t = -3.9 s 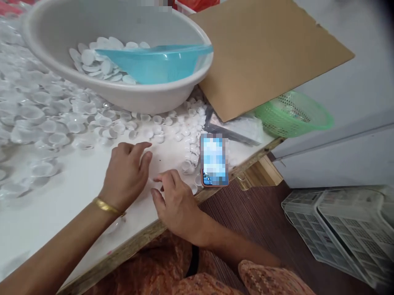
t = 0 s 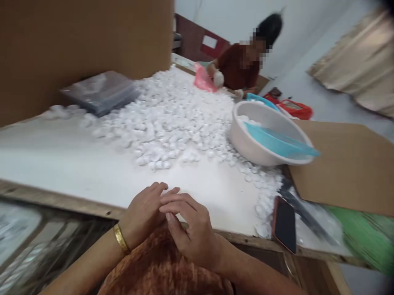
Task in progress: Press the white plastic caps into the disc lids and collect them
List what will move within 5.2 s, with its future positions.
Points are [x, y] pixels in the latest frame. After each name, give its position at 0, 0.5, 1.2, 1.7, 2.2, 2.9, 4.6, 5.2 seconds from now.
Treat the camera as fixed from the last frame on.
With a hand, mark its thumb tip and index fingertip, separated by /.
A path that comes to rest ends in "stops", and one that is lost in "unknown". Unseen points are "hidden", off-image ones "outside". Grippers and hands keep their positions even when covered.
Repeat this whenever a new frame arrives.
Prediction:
blue plastic scoop: [278, 143] [278, 143] [278, 143] [278, 143] [278, 143] [298, 129] [291, 133] [275, 127]
large white plastic basin: [270, 136] [270, 136] [270, 136] [270, 136] [270, 136] [270, 136] [270, 136] [267, 128]
right hand: [173, 217]/[160, 215] [220, 157]/[220, 149] [188, 163]/[188, 155] [204, 180]/[201, 170] [191, 195]/[189, 175] [309, 129]/[310, 135] [304, 142]/[296, 142] [277, 138]/[273, 137]

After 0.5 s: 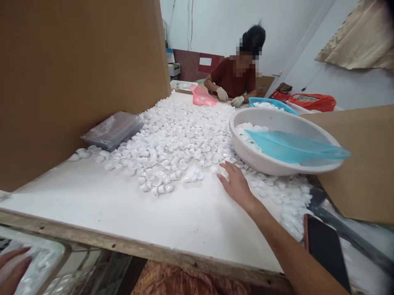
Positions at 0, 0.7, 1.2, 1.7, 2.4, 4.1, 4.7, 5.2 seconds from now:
blue plastic scoop: [292, 147] [292, 147] [292, 147] [292, 147] [308, 129] [298, 135] [279, 131] [284, 126]
large white plastic basin: [283, 143] [283, 143] [283, 143] [283, 143] [283, 143] [283, 143] [270, 133] [271, 133]
right hand: [220, 175]/[220, 165] [186, 186]/[187, 176] [205, 203]/[202, 191] [187, 224]/[186, 200] [320, 128]/[323, 134] [316, 144]/[308, 145] [284, 143]/[280, 142] [279, 143]/[276, 143]

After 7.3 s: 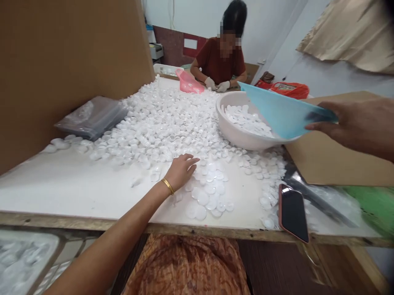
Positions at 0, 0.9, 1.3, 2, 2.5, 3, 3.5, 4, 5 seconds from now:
blue plastic scoop: [284, 113] [238, 127] stops
left hand: [195, 165]/[199, 160] [159, 196]/[164, 188] [144, 196]/[143, 190] [152, 185]/[151, 186] [146, 169]/[147, 170] [140, 170]/[140, 175] [162, 194]/[161, 191] [164, 209]/[167, 204] [161, 186]/[161, 185]
right hand: [303, 123]/[318, 111] [176, 205]/[169, 198] [177, 197]/[173, 200] [166, 184]/[168, 181] [165, 173]/[168, 180] [159, 170]/[160, 167] [160, 165]/[162, 167] [169, 190]/[168, 190] [184, 180]/[182, 181]

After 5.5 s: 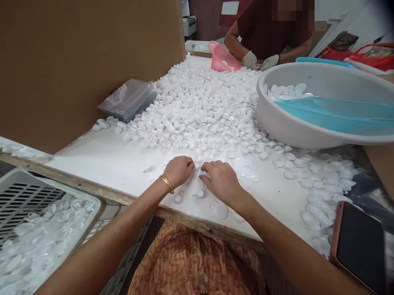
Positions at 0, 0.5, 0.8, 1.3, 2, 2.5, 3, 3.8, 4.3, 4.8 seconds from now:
left hand: [191, 164]/[191, 170] [194, 158]/[192, 157] [194, 157]/[193, 160] [189, 151]/[190, 156] [211, 155]/[209, 159] [208, 160]/[206, 163] [201, 181]/[199, 173] [213, 178]/[211, 173] [214, 201]/[211, 195] [171, 183]/[174, 185]
right hand: [204, 176]/[203, 172] [204, 170]/[201, 166] [203, 170]/[198, 165] [213, 165]/[209, 165] [226, 162]/[225, 162] [224, 164]/[224, 170] [219, 163]/[218, 168] [221, 162]/[220, 164] [221, 163]/[219, 165] [207, 170]/[203, 170]

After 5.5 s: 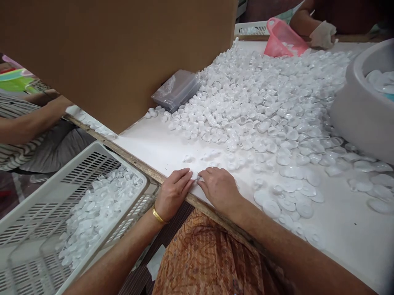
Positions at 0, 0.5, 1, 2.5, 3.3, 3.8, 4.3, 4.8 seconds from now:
left hand: [191, 181]/[195, 174] [193, 183]/[198, 176] [198, 177]/[201, 173] [198, 177]/[202, 171] [201, 177]/[207, 172] [211, 149]/[217, 135] [215, 153]/[225, 139] [209, 145]/[207, 131]
right hand: [199, 182]/[200, 178] [199, 179]/[202, 175] [204, 173]/[204, 175] [207, 174]/[208, 175] [209, 174]/[210, 176] [207, 178]/[207, 181] [262, 161]/[253, 158] [280, 202]/[277, 195]

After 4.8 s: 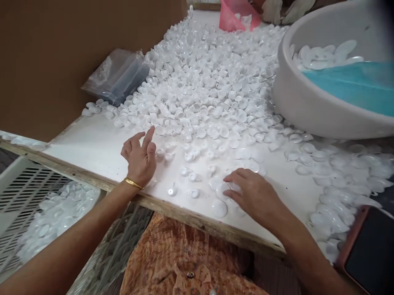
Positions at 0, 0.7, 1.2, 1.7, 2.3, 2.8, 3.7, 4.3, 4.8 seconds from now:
white disc lid: [219, 208] [177, 200] [166, 195] [138, 184] hidden hidden hidden hidden hidden
white disc lid: hidden hidden hidden hidden hidden [160, 182] [171, 184] [169, 187] [169, 182]
left hand: [153, 144]/[152, 129] [155, 150]/[159, 137] [153, 155]/[159, 145] [178, 164]/[185, 147] [175, 184]/[171, 174] [164, 180]/[163, 180] [169, 183]/[171, 180] [167, 183]/[165, 185] [169, 182]/[166, 184]
right hand: [227, 187]/[225, 181] [185, 192]/[182, 194] [174, 190]/[170, 189] [183, 192]/[177, 183] [185, 204]/[184, 200] [174, 193]/[177, 188] [178, 184]/[180, 182] [176, 198]/[171, 190] [174, 198]/[170, 187]

